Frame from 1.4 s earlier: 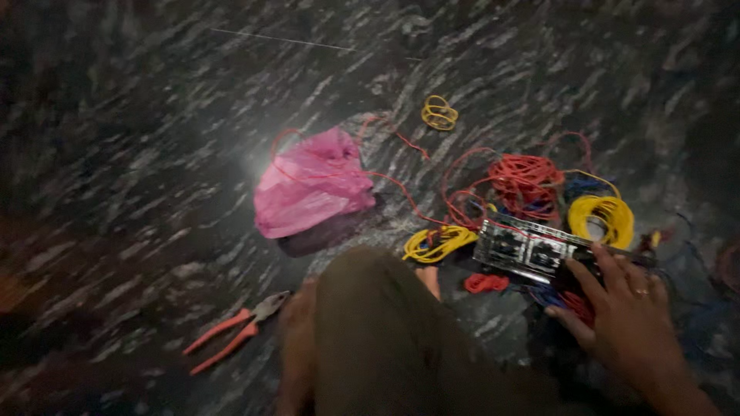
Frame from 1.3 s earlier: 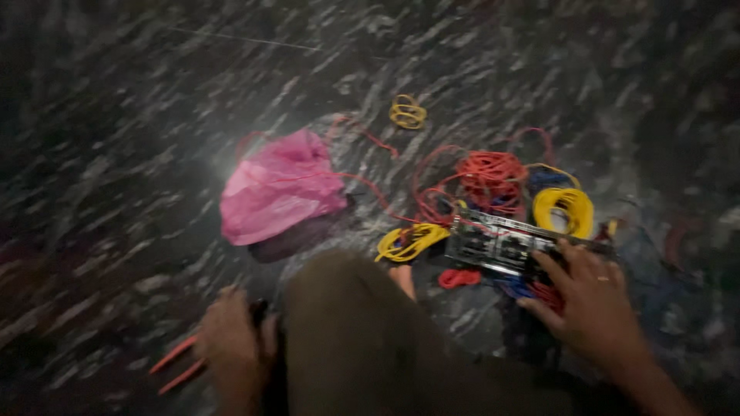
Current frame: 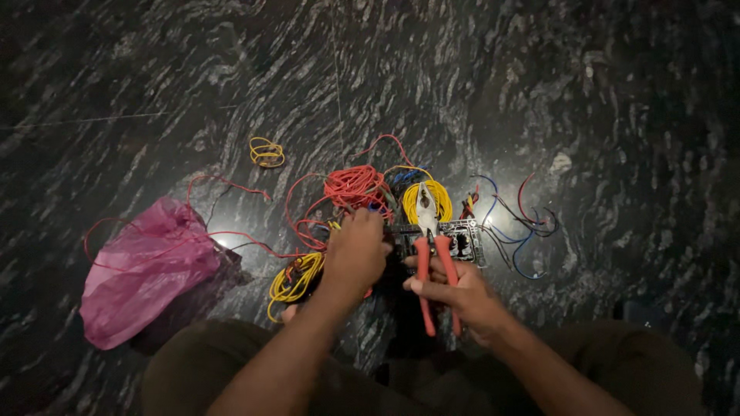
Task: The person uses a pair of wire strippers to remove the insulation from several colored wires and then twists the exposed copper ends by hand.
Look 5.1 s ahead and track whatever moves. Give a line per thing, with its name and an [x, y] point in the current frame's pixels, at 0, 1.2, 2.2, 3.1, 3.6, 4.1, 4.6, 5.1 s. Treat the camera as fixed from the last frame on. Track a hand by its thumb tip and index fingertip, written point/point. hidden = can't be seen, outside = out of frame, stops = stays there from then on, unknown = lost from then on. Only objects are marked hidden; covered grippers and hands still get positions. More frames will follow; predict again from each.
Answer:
red-handled pliers: [434, 248] [430, 252] [431, 254] [439, 245] [439, 243] [450, 237] [442, 244] [433, 234]
left hand: [392, 242]/[381, 227] [392, 220]/[396, 215] [399, 220]/[404, 212] [406, 210]/[409, 222] [398, 221]/[403, 217] [433, 238]/[411, 229] [429, 232]/[398, 235] [403, 198]/[384, 213]
right hand: [415, 284]/[410, 263] [428, 293]/[412, 257] [422, 279]/[423, 283] [437, 267]/[441, 276] [441, 262]/[451, 253] [449, 259]/[458, 262] [438, 273]/[443, 285] [432, 250]/[423, 264]

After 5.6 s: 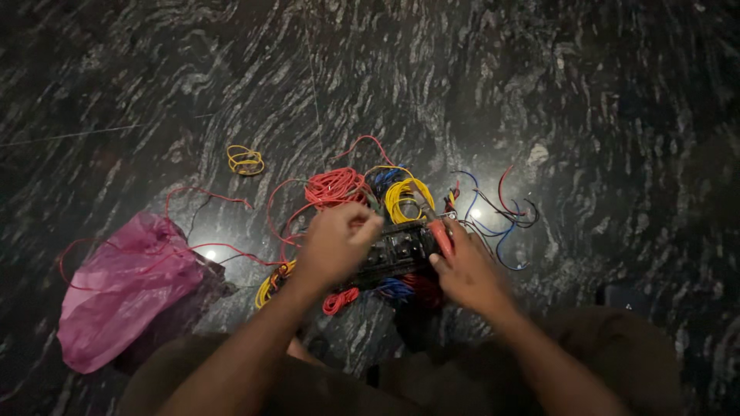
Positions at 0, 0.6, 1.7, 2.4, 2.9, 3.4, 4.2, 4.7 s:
red-handled pliers: [437, 229] [479, 213] [470, 232] stops
long loose red wire: [245, 254] [245, 252] [242, 255] [230, 256] [230, 253] [230, 252] [235, 261] [234, 262]
left hand: [383, 219]/[376, 221] [382, 214]/[374, 214] [371, 204]/[371, 202] [384, 222]/[387, 217] [388, 226]/[386, 224] [389, 232]/[387, 227] [106, 317]/[75, 305] [124, 376]/[69, 361]
right hand: [433, 257]/[447, 218] [465, 249]/[493, 208] [454, 269]/[466, 226] [400, 234]/[409, 232] [399, 232]/[401, 225] [412, 226]/[405, 216] [413, 222]/[419, 224] [411, 226]/[419, 229]

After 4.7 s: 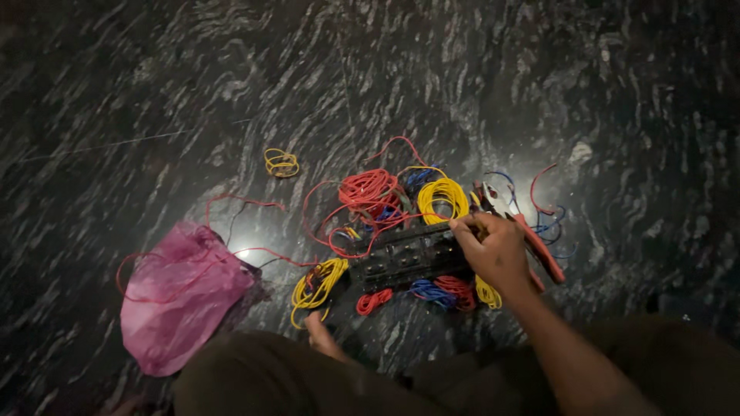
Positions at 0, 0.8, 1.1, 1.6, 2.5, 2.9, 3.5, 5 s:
pink plastic bag: [183, 296] [117, 399] hidden hidden hidden hidden hidden hidden
long loose red wire: [281, 258] [279, 301] [351, 245] [355, 247] [409, 248] [269, 284] [256, 259] [260, 266]
small yellow screwdriver: hidden hidden hidden [524, 213] [494, 208] [556, 195] hidden [467, 263]
left hand: [179, 364]/[131, 347] [154, 368]/[146, 349] [142, 379]/[131, 360] [193, 324]/[177, 299] [391, 271]/[373, 238] [285, 226]/[268, 230] [362, 186]/[369, 155] [430, 235]/[433, 226]
right hand: [454, 224]/[462, 227] [457, 221]/[465, 224] [532, 194]/[527, 195] [494, 203]/[491, 210] [465, 206]/[463, 208] [521, 181]/[510, 193] [443, 231]/[441, 227] [456, 230]/[445, 241]

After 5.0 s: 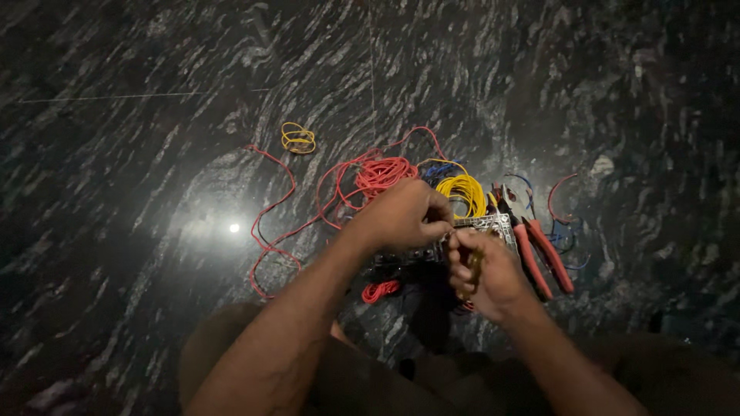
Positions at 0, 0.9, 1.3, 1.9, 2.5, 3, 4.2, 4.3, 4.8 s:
black switchboard panel: [430, 252] [430, 252] [430, 252] [430, 252] [430, 252] [430, 252] [450, 241] stops
small yellow screwdriver: [474, 262] [490, 222] hidden hidden hidden [481, 216] [450, 239] [452, 238] [460, 234]
left hand: [442, 230]/[445, 221] [447, 226]/[444, 222] [444, 231]/[442, 226] [437, 228]/[437, 224] [442, 225]/[440, 221] [441, 228]/[441, 222] [365, 247]/[365, 223] [366, 246]/[366, 217] [368, 251]/[363, 227]
right hand: [467, 228]/[453, 238] [475, 230]/[475, 231] [457, 236]/[459, 234] [452, 240]/[458, 222] [461, 232]/[457, 226] [468, 227]/[458, 222] [433, 274]/[444, 227] [436, 273]/[446, 227] [439, 274]/[454, 228]

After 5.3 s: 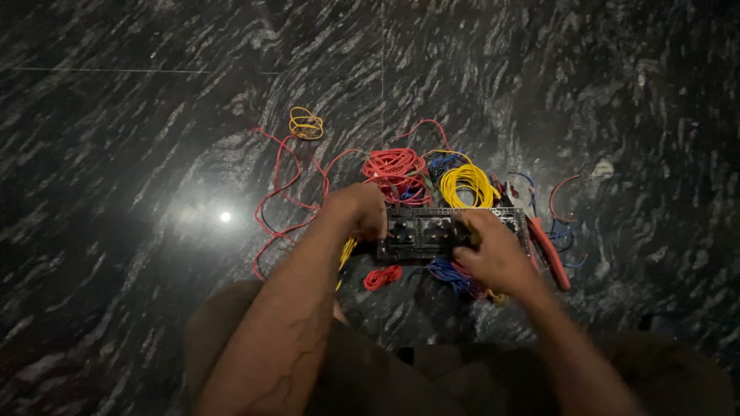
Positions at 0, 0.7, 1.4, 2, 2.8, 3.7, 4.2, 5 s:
black switchboard panel: [451, 233] [419, 243] stops
small yellow screwdriver: [467, 231] [434, 235] [415, 224] [413, 223] [418, 222] [419, 224] [419, 227] [419, 231]
left hand: [371, 237]/[369, 232] [395, 239]/[391, 234] [393, 240]/[392, 233] [398, 238]/[395, 237] [395, 241]/[392, 237] [400, 243]/[394, 242] [399, 243]/[392, 242] [400, 234]/[396, 235]
right hand: [454, 253]/[457, 217] [419, 242]/[421, 230] [409, 234]/[413, 225] [411, 238]/[417, 225] [420, 236]/[418, 224] [427, 238]/[419, 228] [416, 238]/[421, 226] [427, 241]/[419, 234]

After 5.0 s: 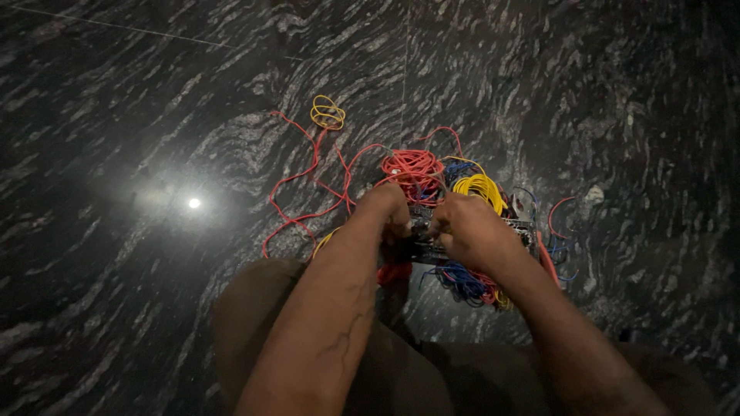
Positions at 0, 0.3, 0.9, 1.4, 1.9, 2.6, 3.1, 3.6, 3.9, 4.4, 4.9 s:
small yellow screwdriver: [437, 230] hidden hidden hidden hidden [443, 218] hidden hidden hidden hidden [445, 209]
left hand: [403, 236]/[397, 237] [404, 234]/[399, 233] [406, 231]/[400, 232] [404, 239]/[398, 221] [405, 235]/[399, 225] [424, 217]/[407, 216] [419, 221]/[412, 228] [414, 224]/[408, 225] [413, 213]/[406, 217] [413, 213]/[409, 217] [417, 196]/[411, 200]
right hand: [444, 240]/[437, 233] [443, 240]/[435, 233] [448, 239]/[439, 232] [447, 236]/[437, 232] [448, 233]/[440, 229] [448, 222]/[448, 213] [438, 229]/[449, 215] [439, 222]/[447, 211] [443, 224]/[449, 209] [441, 223]/[453, 207] [439, 213]/[453, 201]

